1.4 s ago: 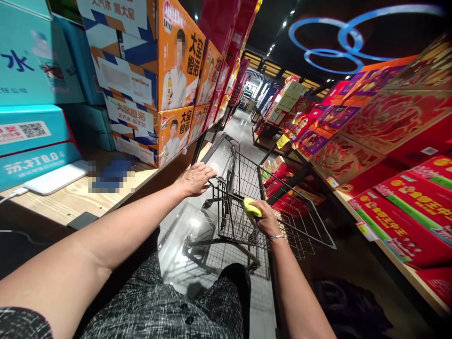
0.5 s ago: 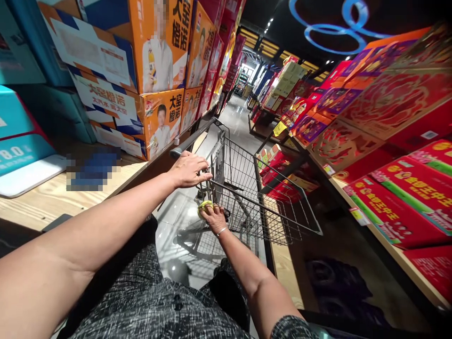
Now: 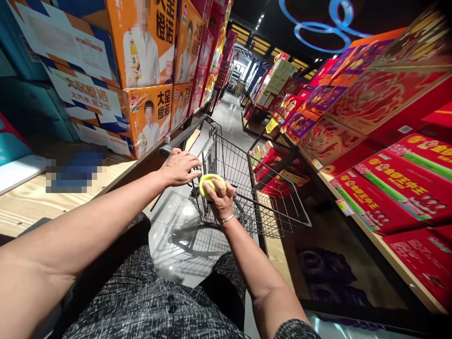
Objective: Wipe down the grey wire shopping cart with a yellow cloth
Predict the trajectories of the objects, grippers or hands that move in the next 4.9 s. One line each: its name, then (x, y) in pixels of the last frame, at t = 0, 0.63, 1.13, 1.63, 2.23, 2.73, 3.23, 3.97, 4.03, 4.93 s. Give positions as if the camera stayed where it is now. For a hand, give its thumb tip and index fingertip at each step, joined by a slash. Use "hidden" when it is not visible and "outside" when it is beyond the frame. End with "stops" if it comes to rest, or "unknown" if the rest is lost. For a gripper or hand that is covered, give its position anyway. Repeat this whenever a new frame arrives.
grey wire shopping cart: (242, 186) (242, 184) (238, 184) (231, 180) (227, 180) (225, 179) (230, 184) (230, 181) (230, 178) (230, 175)
yellow cloth: (210, 185) (218, 194) (273, 209) (265, 209) (212, 217) (232, 194) (224, 200) (266, 214) (263, 214) (232, 225)
left hand: (201, 173)/(202, 168) (205, 178)/(201, 175) (205, 176)/(200, 173) (196, 169)/(200, 161) (206, 178)/(214, 170) (207, 179)/(214, 171) (208, 183)/(215, 173) (205, 181)/(215, 166) (204, 180)/(214, 164) (233, 192)/(230, 189)
right hand: (209, 196)/(202, 188) (218, 201)/(213, 194) (274, 213)/(270, 204) (267, 215)/(265, 203) (211, 220)/(208, 220) (234, 202)/(228, 195) (228, 206)/(220, 199) (271, 223)/(265, 211) (268, 223)/(263, 211) (234, 229)/(229, 228)

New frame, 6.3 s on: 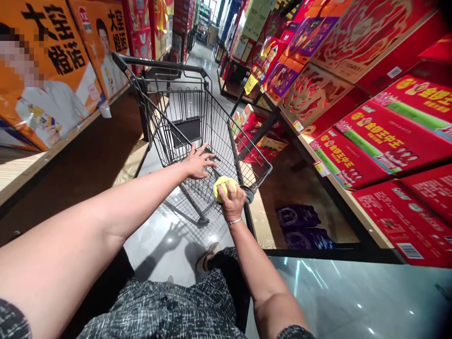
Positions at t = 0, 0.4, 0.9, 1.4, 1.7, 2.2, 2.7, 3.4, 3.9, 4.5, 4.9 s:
grey wire shopping cart: (201, 143) (198, 152) (191, 155) (187, 161) (183, 162) (181, 167) (175, 165) (174, 169) (172, 174) (174, 172) (172, 165)
yellow cloth: (223, 187) (201, 218) (208, 208) (207, 219) (234, 204) (141, 230) (187, 219) (146, 240) (143, 243) (114, 248) (165, 215)
left hand: (207, 175)/(216, 168) (205, 170)/(201, 171) (192, 175)/(194, 165) (170, 174)/(176, 157) (177, 183)/(181, 174) (149, 192)/(165, 179) (134, 181)/(142, 164) (129, 180)/(131, 161) (23, 139)/(17, 158) (116, 168)/(111, 169) (122, 183)/(137, 190)
right hand: (224, 195)/(217, 188) (203, 222)/(197, 220) (213, 216)/(199, 207) (219, 226)/(205, 219) (237, 213)/(235, 200) (150, 240)/(133, 241) (191, 229)/(183, 223) (150, 255)/(138, 257) (145, 258)/(135, 259) (118, 263)/(102, 267) (176, 221)/(163, 214)

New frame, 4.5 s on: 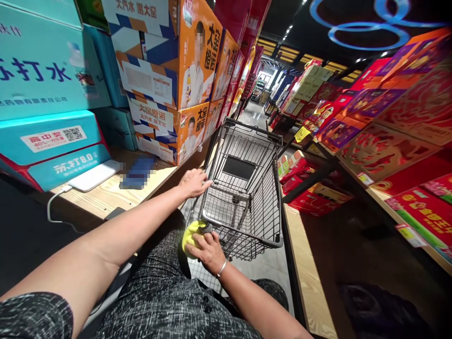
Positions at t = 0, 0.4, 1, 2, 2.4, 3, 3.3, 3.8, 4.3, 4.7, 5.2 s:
grey wire shopping cart: (240, 193) (239, 188) (242, 188) (240, 185) (238, 185) (236, 183) (238, 182) (239, 179) (240, 179) (239, 178) (236, 179)
yellow cloth: (193, 235) (233, 222) (201, 217) (218, 237) (215, 251) (214, 253) (217, 213) (254, 223) (250, 229) (233, 248) (241, 215)
left hand: (213, 181)/(206, 181) (214, 191)/(214, 199) (213, 189)/(218, 193) (218, 199)/(218, 193) (214, 197)/(214, 194) (219, 205)/(223, 199) (216, 192)/(222, 188) (218, 200)/(222, 200) (238, 230)/(245, 218) (231, 229)/(238, 220) (230, 226)/(231, 220)
right hand: (193, 248)/(185, 246) (239, 230)/(233, 220) (198, 227)/(190, 224) (221, 244)/(212, 237) (217, 250)/(210, 245) (217, 253)/(212, 250) (220, 221)/(214, 213) (260, 222)/(253, 213) (241, 236)/(256, 228) (224, 248)/(231, 243) (240, 227)/(236, 216)

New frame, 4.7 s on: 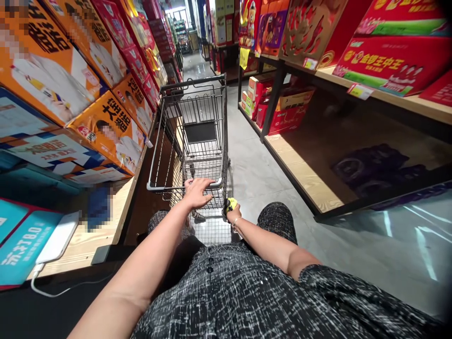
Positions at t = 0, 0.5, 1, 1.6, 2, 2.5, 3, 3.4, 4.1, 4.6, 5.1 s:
grey wire shopping cart: (194, 149) (192, 151) (191, 148) (191, 147) (192, 147) (204, 145) (214, 144) (220, 141) (220, 142) (218, 144) (219, 149)
yellow cloth: (232, 204) (212, 178) (209, 178) (205, 176) (212, 156) (204, 172) (209, 159) (208, 191) (221, 185) (210, 162) (262, 134)
left hand: (212, 195)/(215, 184) (210, 193)/(210, 187) (204, 196)/(209, 187) (204, 194)/(207, 188) (213, 189)/(211, 186) (197, 175)/(202, 183) (195, 176)/(196, 180) (191, 169)/(193, 179) (217, 170)/(210, 161) (199, 164)/(203, 166) (182, 168)/(189, 171)
right hand: (224, 210)/(229, 202) (218, 188)/(208, 182) (214, 187)/(205, 179) (210, 177)/(202, 170) (214, 157)/(214, 154) (206, 174)/(202, 166) (209, 165)/(207, 155) (211, 197)/(206, 195) (221, 191)/(214, 183) (217, 166)/(208, 163) (263, 141)/(261, 130)

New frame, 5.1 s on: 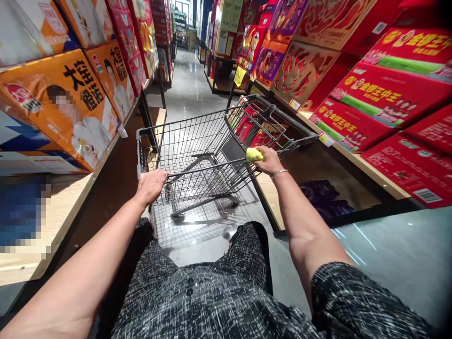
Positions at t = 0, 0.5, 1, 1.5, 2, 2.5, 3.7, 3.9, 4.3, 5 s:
grey wire shopping cart: (210, 160) (210, 168) (211, 172) (213, 172) (212, 171) (212, 172) (212, 173) (215, 172) (213, 172) (207, 173)
yellow cloth: (254, 154) (169, 188) (181, 207) (193, 204) (198, 183) (282, 175) (207, 193) (210, 212) (228, 190) (234, 199)
left hand: (165, 173)/(171, 177) (157, 181)/(165, 186) (157, 183)/(166, 183) (179, 189)/(184, 181) (170, 194)/(179, 184) (175, 192)/(180, 182) (189, 191)/(194, 183) (186, 188)/(190, 183) (181, 177)/(180, 178) (200, 179)/(200, 181)
right hand: (254, 161)/(253, 151) (172, 202)/(161, 196) (186, 216)/(180, 216) (196, 213)/(191, 213) (203, 190)/(197, 176) (288, 182)/(284, 171) (211, 200)/(204, 194) (203, 219)/(200, 218) (228, 196)/(221, 191) (235, 208)/(227, 206)

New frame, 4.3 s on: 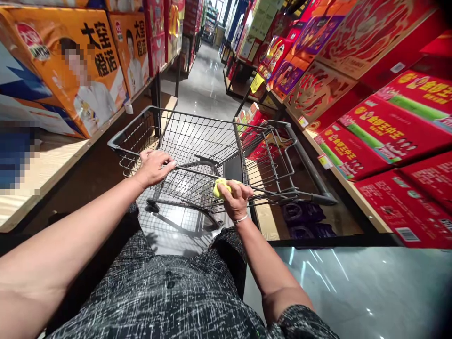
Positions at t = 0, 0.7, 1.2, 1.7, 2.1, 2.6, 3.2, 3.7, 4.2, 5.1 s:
grey wire shopping cart: (210, 167) (204, 166) (205, 165) (199, 162) (199, 163) (198, 160) (206, 159) (212, 157) (216, 160) (217, 157)
yellow cloth: (221, 187) (225, 198) (202, 204) (287, 202) (232, 186) (307, 195) (283, 207) (278, 187) (281, 140) (295, 149)
left hand: (177, 164)/(177, 165) (196, 170)/(196, 172) (209, 176)/(211, 173) (210, 176)/(209, 175) (221, 190)/(226, 180) (223, 191)/(225, 181) (229, 178)/(230, 172) (222, 184)/(220, 183) (208, 167)/(208, 168) (195, 157)/(200, 145)
right hand: (219, 194)/(214, 188) (223, 207)/(216, 203) (201, 212)/(198, 213) (275, 208)/(272, 200) (240, 191)/(236, 181) (305, 201)/(302, 192) (284, 213)/(277, 198) (277, 190)/(276, 179) (270, 153)/(269, 148) (289, 157)/(290, 150)

